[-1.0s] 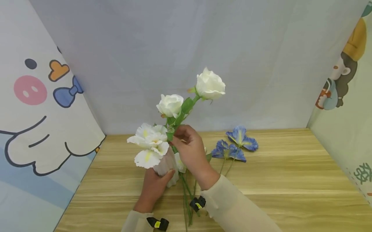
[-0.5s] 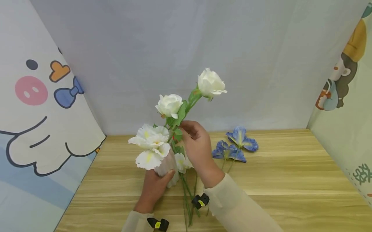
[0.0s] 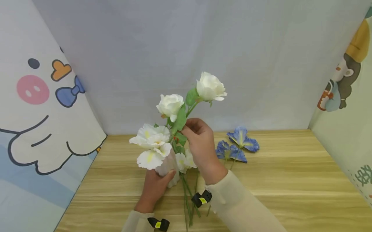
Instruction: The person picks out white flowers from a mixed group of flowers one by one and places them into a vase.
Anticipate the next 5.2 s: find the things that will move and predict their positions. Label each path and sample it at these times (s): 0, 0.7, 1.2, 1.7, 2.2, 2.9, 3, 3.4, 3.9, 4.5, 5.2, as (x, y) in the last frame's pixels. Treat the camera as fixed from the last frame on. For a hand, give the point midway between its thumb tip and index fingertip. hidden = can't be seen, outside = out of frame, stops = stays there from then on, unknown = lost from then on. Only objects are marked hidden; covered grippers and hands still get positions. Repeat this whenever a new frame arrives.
open white rose: (210, 88) (184, 108) (183, 106) (177, 116) stops
right hand: (178, 125) (169, 139) (170, 131) (170, 134) (174, 134) (193, 150) (192, 154) (186, 164) (182, 171) stops

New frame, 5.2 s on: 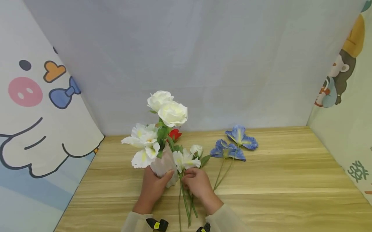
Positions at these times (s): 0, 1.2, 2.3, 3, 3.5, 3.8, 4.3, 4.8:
white iris: (186, 161) (187, 151) (207, 143) (228, 127) (230, 121) (230, 118) (234, 115) (233, 116)
right hand: (181, 172) (184, 162) (192, 155) (204, 134) (202, 125) (201, 123) stops

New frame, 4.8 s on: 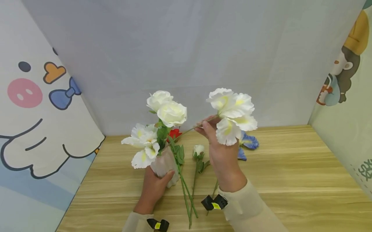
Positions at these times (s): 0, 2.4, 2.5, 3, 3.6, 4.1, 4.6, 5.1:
white iris: (231, 115) (176, 143) (173, 143) (168, 143) (164, 143) stops
right hand: (200, 121) (166, 140) (166, 139) (164, 139) (163, 138) (169, 145) (188, 148) (193, 157)

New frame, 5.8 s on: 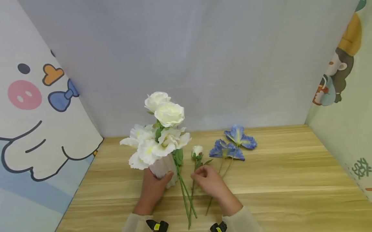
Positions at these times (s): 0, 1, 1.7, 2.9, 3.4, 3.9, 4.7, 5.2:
white rosebud: (197, 151) (196, 151) (196, 151) (201, 134) (209, 129) (216, 126) (232, 122) (240, 117)
right hand: (190, 171) (191, 177) (192, 179) (193, 166) (194, 161) (197, 159) (201, 151) (201, 145)

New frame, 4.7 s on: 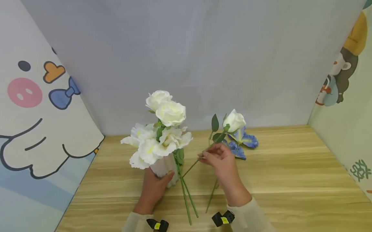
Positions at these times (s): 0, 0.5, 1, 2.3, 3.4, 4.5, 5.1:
white rosebud: (234, 122) (242, 117) (253, 112) (255, 108) (218, 118) (201, 120) (189, 120)
right hand: (203, 150) (203, 144) (203, 136) (200, 128) (177, 138) (171, 142) (165, 142)

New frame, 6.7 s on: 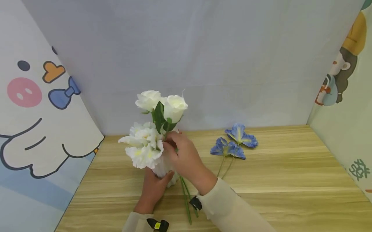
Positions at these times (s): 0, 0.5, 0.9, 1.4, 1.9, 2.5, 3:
white rosebud: (175, 108) (166, 119) (170, 123) (171, 123) (166, 128) stops
right hand: (163, 141) (162, 146) (162, 144) (163, 136) (161, 140) (175, 142) (182, 148)

